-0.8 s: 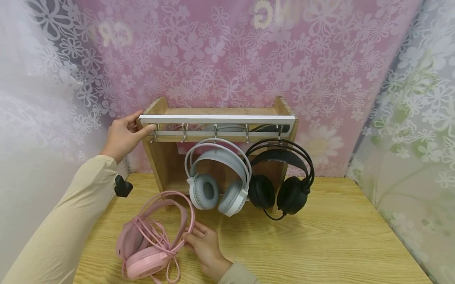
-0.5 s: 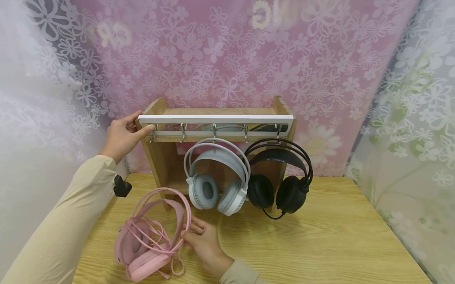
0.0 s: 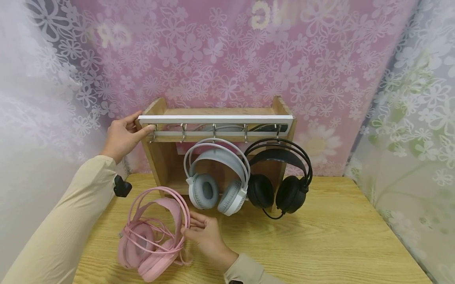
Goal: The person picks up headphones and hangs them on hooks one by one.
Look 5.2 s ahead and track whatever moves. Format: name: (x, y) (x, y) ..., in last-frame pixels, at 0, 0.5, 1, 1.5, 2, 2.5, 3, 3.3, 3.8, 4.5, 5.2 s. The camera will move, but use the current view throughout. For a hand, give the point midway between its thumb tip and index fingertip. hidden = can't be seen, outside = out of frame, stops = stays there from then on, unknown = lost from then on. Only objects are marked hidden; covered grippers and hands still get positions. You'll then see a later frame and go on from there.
pink headphones: (154, 235) (157, 233) (165, 232) (162, 232) (162, 232) (162, 231) (158, 218) (156, 207) (158, 198) (158, 186) (158, 182)
right hand: (190, 220) (191, 217) (195, 212) (193, 215) (193, 218) (193, 214) (192, 202) (191, 193) (190, 185) (189, 174) (188, 175)

